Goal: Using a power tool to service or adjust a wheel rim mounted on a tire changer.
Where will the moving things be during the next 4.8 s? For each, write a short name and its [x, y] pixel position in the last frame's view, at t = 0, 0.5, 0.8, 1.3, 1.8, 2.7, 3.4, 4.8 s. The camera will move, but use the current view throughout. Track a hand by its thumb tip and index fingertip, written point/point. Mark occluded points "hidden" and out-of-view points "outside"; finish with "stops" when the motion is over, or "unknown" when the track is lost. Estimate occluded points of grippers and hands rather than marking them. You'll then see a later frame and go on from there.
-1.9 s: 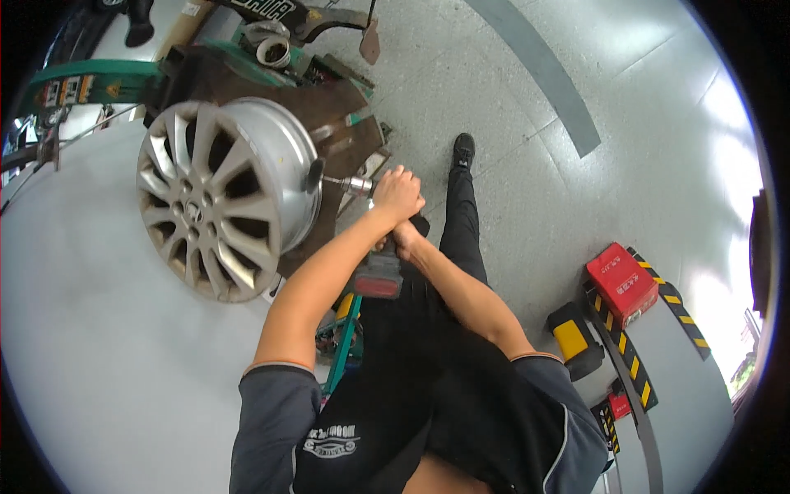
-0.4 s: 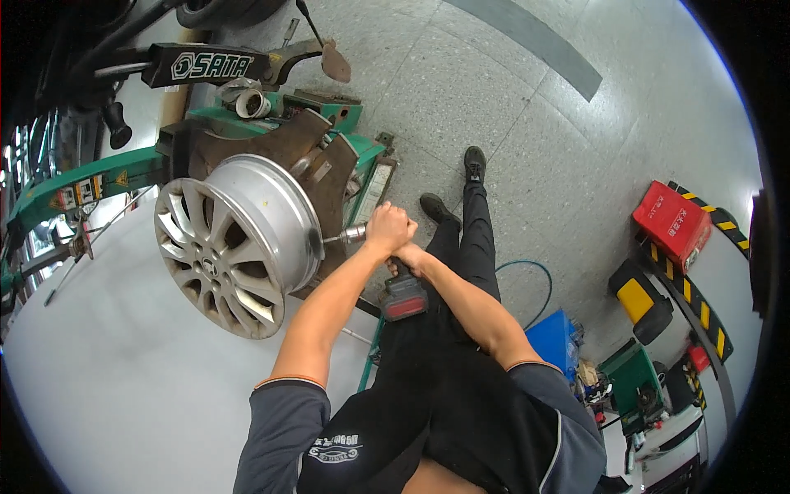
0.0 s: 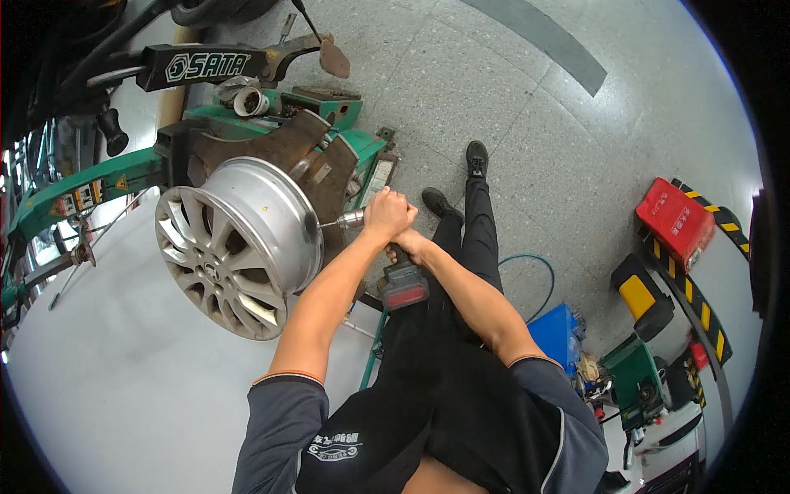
cordless drill with wire brush wheel: [395, 257] [405, 271] [403, 261] [402, 262] [402, 283] [406, 277] [400, 264] [409, 256]
left hand: [410, 207]/[400, 204] [410, 219]/[400, 219] [412, 210]/[402, 209] [412, 212]/[402, 210] [407, 236]/[398, 235] [416, 228]/[407, 225] [415, 214]/[405, 211] [412, 201]/[403, 200]
right hand: [379, 238]/[386, 242] [383, 253]/[386, 255] [383, 241]/[387, 244] [382, 242]/[388, 246] [382, 267]/[388, 269] [387, 259]/[392, 262] [383, 243]/[389, 247] [385, 238]/[390, 238]

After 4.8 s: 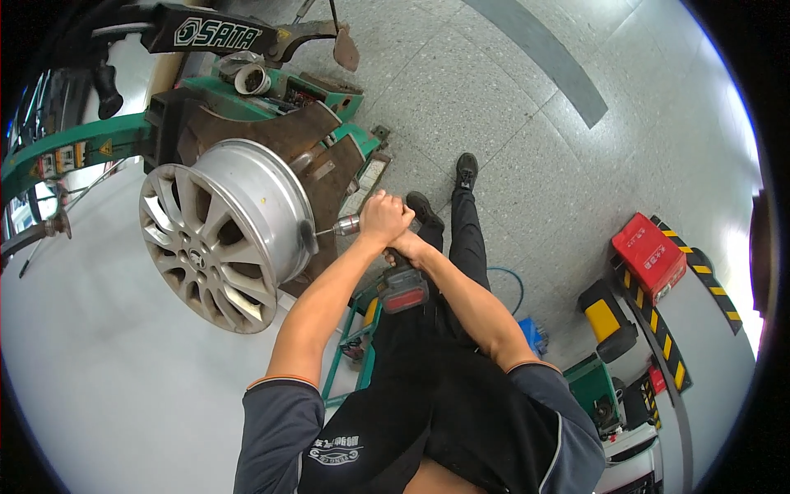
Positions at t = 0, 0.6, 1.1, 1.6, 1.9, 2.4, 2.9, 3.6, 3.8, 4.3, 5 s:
cordless drill with wire brush wheel: [395, 262] [399, 247] [401, 241] [419, 230] [408, 227] [408, 224] [394, 208] [409, 215] [412, 215] [384, 196] [416, 220]
left hand: [405, 208]/[395, 206] [407, 191]/[397, 188] [405, 180]/[394, 175] [415, 165]/[395, 156] [411, 158]/[397, 152] [400, 154]/[387, 152] [388, 135]/[374, 134] [391, 141]/[378, 143] [393, 140]/[380, 141] [374, 115]/[362, 116] [396, 146]/[383, 147]
right hand: [373, 241]/[377, 241] [374, 226]/[377, 224] [382, 211]/[386, 194] [395, 196]/[389, 178] [389, 190]/[390, 175] [381, 189]/[384, 177] [366, 171]/[372, 160] [374, 179]/[382, 163] [376, 179]/[384, 163] [355, 157]/[361, 144] [380, 184]/[389, 170]

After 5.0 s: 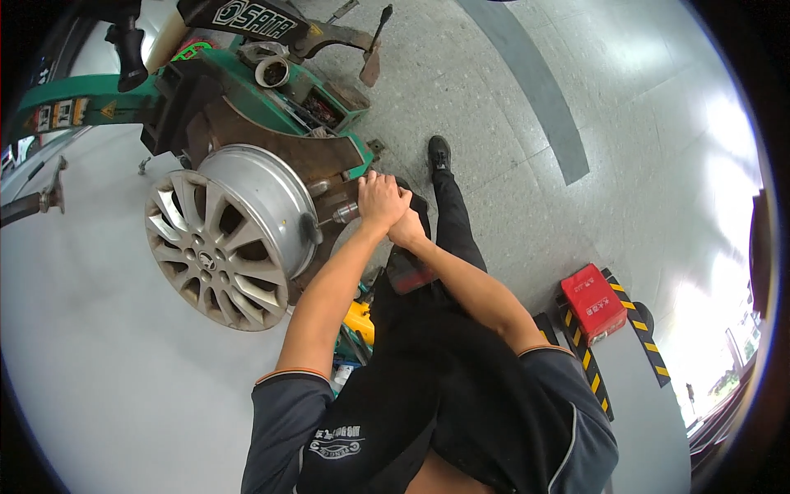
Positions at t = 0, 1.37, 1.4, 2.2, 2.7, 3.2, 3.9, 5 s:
cordless drill with wire brush wheel: [402, 254] [403, 226] [403, 225] [407, 223] [408, 205] [398, 222] [398, 230] [406, 221]
left hand: [401, 189]/[389, 186] [393, 158]/[377, 157] [393, 159]/[377, 157] [393, 157]/[377, 158] [387, 140]/[371, 141] [387, 154]/[374, 156] [393, 162]/[380, 162] [393, 155]/[378, 154]
right hand: [377, 215]/[386, 201] [367, 191]/[374, 175] [367, 190]/[375, 175] [372, 191]/[375, 181] [365, 175]/[368, 166] [363, 189]/[367, 177] [369, 192]/[373, 186] [370, 185]/[378, 177]

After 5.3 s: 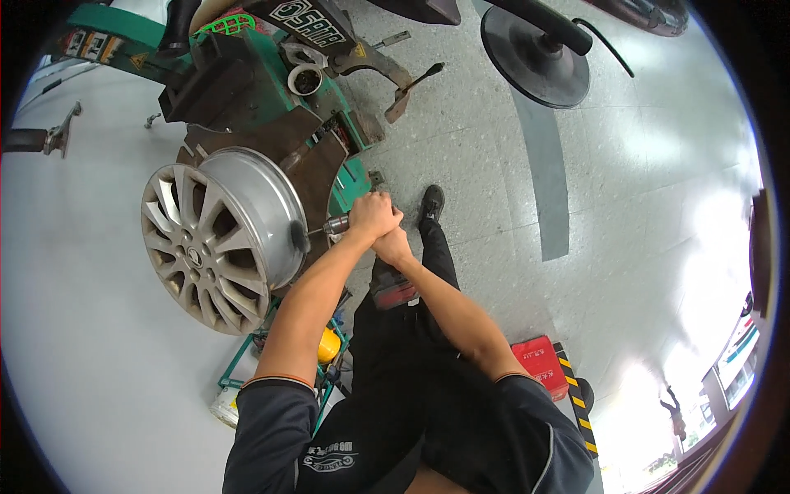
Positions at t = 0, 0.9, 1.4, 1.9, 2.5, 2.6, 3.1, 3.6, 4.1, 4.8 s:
left hand: [398, 209]/[385, 203] [398, 205]/[391, 191] [401, 207]/[395, 189] [397, 212]/[390, 198] [397, 209]/[390, 196] [393, 216]/[384, 204] [394, 192]/[386, 179] [389, 215]/[381, 204] [393, 197]/[385, 182] [390, 197]/[383, 185]
right hand: [366, 231]/[375, 217] [365, 228]/[374, 214] [370, 226]/[376, 214] [365, 233]/[376, 218] [367, 231]/[381, 216] [364, 240]/[378, 223] [359, 213]/[375, 199] [361, 242]/[383, 218] [362, 222]/[378, 204] [360, 221]/[372, 206]

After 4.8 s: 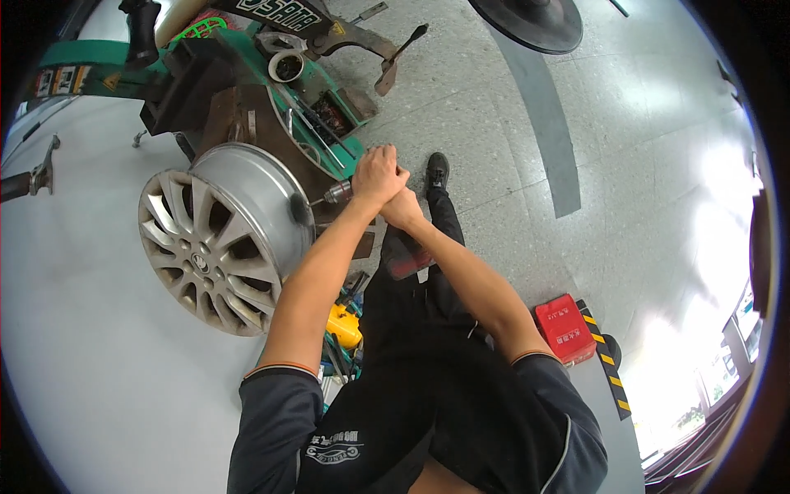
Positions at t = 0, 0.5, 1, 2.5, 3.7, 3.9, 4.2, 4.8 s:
cordless drill with wire brush wheel: [397, 238] [407, 247] [406, 229] [407, 227] [412, 235] [406, 227] [413, 223] [419, 259]
left hand: [400, 168]/[391, 157] [394, 177]/[383, 169] [393, 161]/[380, 152] [384, 160]/[368, 153] [393, 165]/[379, 163] [395, 159]/[380, 158] [409, 166]/[393, 160] [409, 198]/[398, 195]
right hand: [372, 198]/[381, 182] [372, 213]/[378, 191] [367, 199]/[373, 182] [365, 203]/[372, 188] [373, 205]/[379, 189] [372, 196]/[377, 186] [388, 200]/[385, 184] [391, 228]/[393, 217]

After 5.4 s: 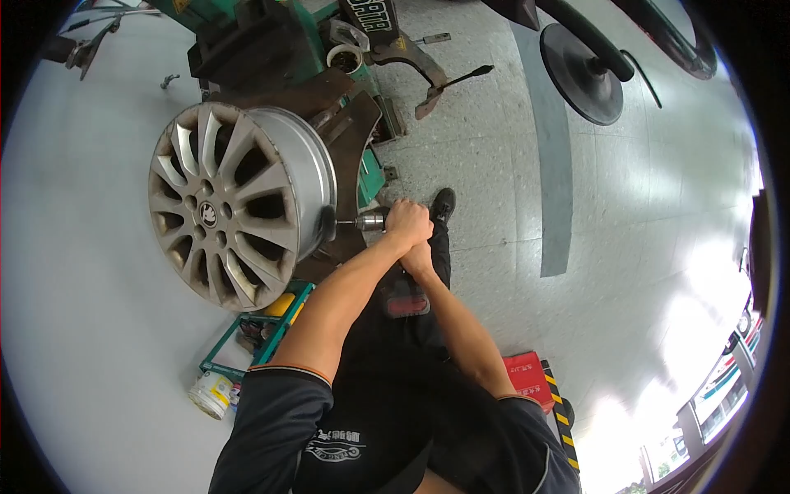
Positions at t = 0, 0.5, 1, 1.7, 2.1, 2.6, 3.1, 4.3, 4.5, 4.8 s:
cordless drill with wire brush wheel: [401, 278] [399, 292] [404, 278] [412, 258] [410, 271] [413, 276] [420, 252] [406, 268] [400, 274] [401, 258]
left hand: [427, 222]/[416, 217] [418, 232]/[407, 228] [426, 219]/[416, 214] [429, 191]/[417, 188] [419, 205]/[408, 203] [414, 208]/[403, 207] [432, 183]/[420, 179] [429, 203]/[418, 199] [424, 210]/[414, 206] [429, 194]/[419, 189]
right hand: [394, 240]/[398, 229] [386, 255]/[389, 244] [392, 237]/[397, 229] [395, 216]/[402, 206] [391, 233]/[396, 223] [389, 238]/[393, 227] [399, 210]/[403, 201] [393, 226]/[397, 214] [390, 232]/[395, 220] [392, 216]/[397, 211]

